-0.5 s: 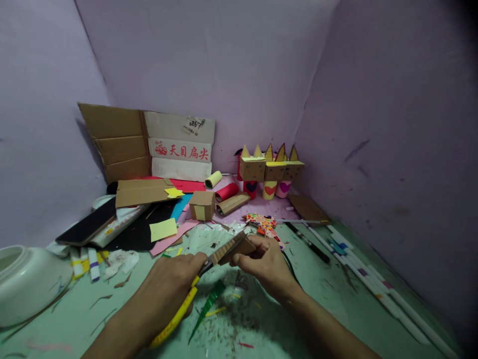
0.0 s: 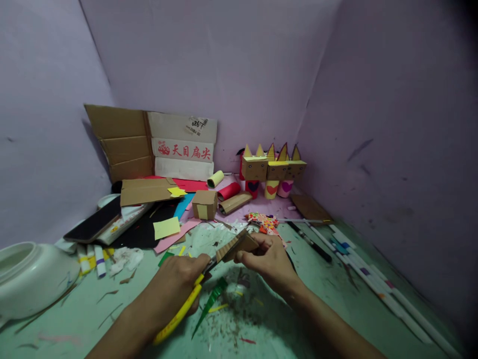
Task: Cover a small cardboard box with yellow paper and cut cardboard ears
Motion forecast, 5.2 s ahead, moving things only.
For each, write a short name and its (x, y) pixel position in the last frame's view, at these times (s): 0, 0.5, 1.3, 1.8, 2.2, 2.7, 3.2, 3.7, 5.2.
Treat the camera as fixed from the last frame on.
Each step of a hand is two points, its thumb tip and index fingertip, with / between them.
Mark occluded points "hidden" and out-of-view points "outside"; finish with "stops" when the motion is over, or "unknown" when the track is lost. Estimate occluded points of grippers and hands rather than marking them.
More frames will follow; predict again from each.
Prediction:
scissors with red and yellow handles: (203, 273) (187, 252) (194, 261) (198, 257) (203, 260) (209, 266) (209, 267) (210, 268) (185, 248)
triangular cardboard piece: (243, 244) (242, 245) (226, 254) (240, 246) (243, 243) (242, 247) (244, 244) (243, 244) (240, 248)
left hand: (195, 285)/(202, 285) (206, 250)/(201, 251) (222, 265)/(209, 253) (211, 256)/(211, 245) (204, 266)/(218, 251) (205, 274)/(221, 249) unknown
right hand: (238, 256)/(237, 257) (240, 256)/(234, 253) (226, 255)/(225, 246) (236, 248)/(239, 254) (242, 246)/(246, 250) (240, 255)/(235, 253) (237, 253)/(236, 251) (234, 252)/(233, 250) (237, 250)/(243, 255)

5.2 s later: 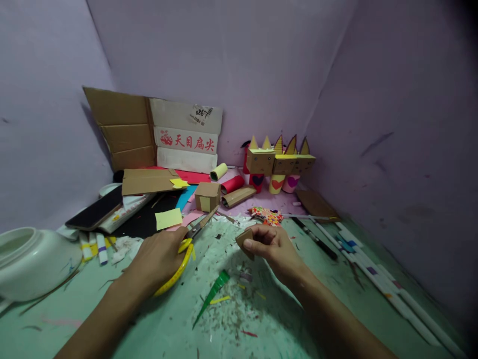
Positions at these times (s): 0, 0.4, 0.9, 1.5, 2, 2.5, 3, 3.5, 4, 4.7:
scissors with red and yellow handles: (187, 239) (178, 248) (175, 251) stops
triangular cardboard piece: (245, 242) (236, 250) (225, 260) (219, 244) (224, 244) (233, 259) (223, 248) (227, 253) stops
left hand: (187, 245)/(189, 242) (207, 248)/(207, 245) (220, 259)/(225, 262) (212, 240)/(207, 238) (221, 242)/(212, 240) (234, 262)/(227, 262) (223, 252)/(217, 255) (227, 258)/(221, 259) stops
right hand: (242, 244)/(248, 249) (233, 255)/(237, 254) (221, 265)/(221, 267) (224, 268)/(227, 237) (232, 243)/(237, 242) (235, 251)/(239, 250) (241, 232)/(242, 228) (226, 253)/(233, 258) (227, 252)/(234, 260) (229, 256)/(233, 258)

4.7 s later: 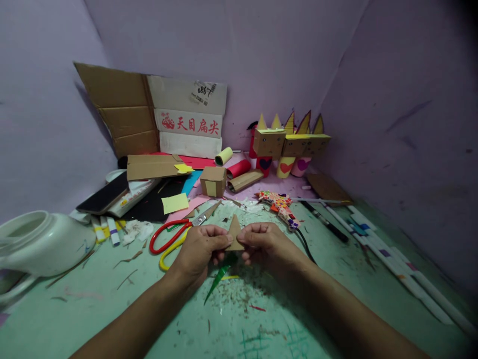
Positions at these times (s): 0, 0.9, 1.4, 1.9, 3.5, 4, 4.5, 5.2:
scissors with red and yellow handles: (182, 232) (182, 232) (182, 232) (190, 231) (226, 240) (224, 243) (222, 247) (198, 226)
triangular cardboard piece: (235, 235) (240, 237) (241, 240) (249, 228) (253, 229) (251, 231) (250, 235) (247, 229)
left hand: (236, 239)/(228, 240) (240, 242)/(234, 246) (238, 247)/(233, 252) (202, 219)/(201, 215) (222, 257)/(235, 221) unknown
right hand: (237, 238)/(241, 239) (244, 229)/(243, 226) (241, 235)/(245, 233) (252, 221)/(255, 219) (252, 226)/(253, 224) (251, 229)/(253, 227) (254, 230)/(252, 230) (254, 222)/(256, 220)

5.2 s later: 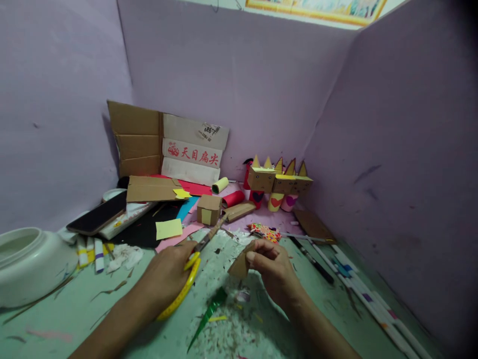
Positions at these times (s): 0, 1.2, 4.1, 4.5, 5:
scissors with red and yellow handles: (194, 255) (214, 269) (208, 268) (182, 257) (208, 265)
triangular cardboard piece: (240, 263) (257, 248) (249, 254) (239, 265) (232, 279)
left hand: (199, 262)/(202, 261) (204, 290)/(219, 248) (212, 275)/(209, 284) (179, 262)/(176, 262) (231, 282)/(222, 261)
right hand: (248, 256)/(249, 254) (263, 244)/(263, 241) (258, 245)/(260, 243) (245, 255)/(248, 253) (234, 269)/(239, 265)

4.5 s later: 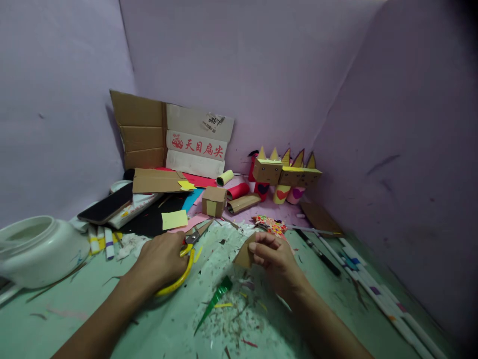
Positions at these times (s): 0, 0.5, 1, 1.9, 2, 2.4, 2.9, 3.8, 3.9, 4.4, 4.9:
scissors with red and yellow handles: (187, 246) (211, 255) (216, 257) (218, 256) (215, 257) (215, 258) (209, 254) (205, 251) (203, 248) (206, 249) (207, 251)
triangular cardboard piece: (244, 255) (237, 268) (236, 272) (238, 269) (237, 268) (235, 261) (238, 264) (233, 269) (240, 264) (240, 266) (237, 271)
left hand: (185, 252)/(182, 251) (236, 271)/(227, 251) (236, 279)/(232, 256) (238, 277)/(230, 255) (237, 275)/(229, 254) (237, 270)/(228, 253) (233, 257)/(222, 248) (224, 256)/(218, 240) (222, 254)/(216, 238) (224, 258)/(218, 240) (227, 259)/(221, 243)
right hand: (250, 245)/(252, 244) (239, 259)/(244, 256) (254, 237)/(255, 254) (237, 255)/(240, 259) (238, 254)/(237, 256) (232, 259)/(239, 260) (239, 253)/(241, 256) (236, 258)/(241, 261) (241, 252)/(244, 257) (242, 263)/(238, 254) (236, 270)/(233, 261)

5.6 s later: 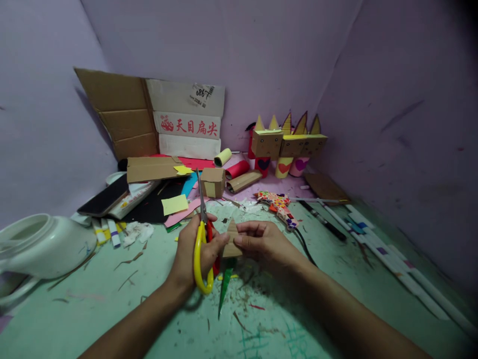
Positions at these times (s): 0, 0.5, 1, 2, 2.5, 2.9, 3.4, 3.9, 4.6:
scissors with red and yellow handles: (205, 232) (207, 233) (210, 233) (208, 230) (208, 229) (214, 232) (201, 228) (211, 242) (210, 234)
triangular cardboard piece: (232, 241) (232, 241) (233, 242) (236, 228) (237, 234) (245, 236) (267, 213) (272, 212) (245, 233)
left hand: (227, 232)/(216, 222) (230, 234)/(220, 222) (232, 237)/(223, 225) (230, 240)/(220, 222) (228, 242)/(223, 222) (233, 250)/(228, 226) (215, 228)/(213, 222) (214, 256)/(223, 237) (233, 245)/(224, 229)
right hand: (232, 241)/(233, 233) (232, 241)/(234, 232) (234, 238)/(235, 233) (238, 241)/(229, 242) (241, 231)/(239, 234) (232, 248)/(231, 243) (254, 217)/(257, 220) (257, 214)/(257, 213) (230, 247)/(230, 245)

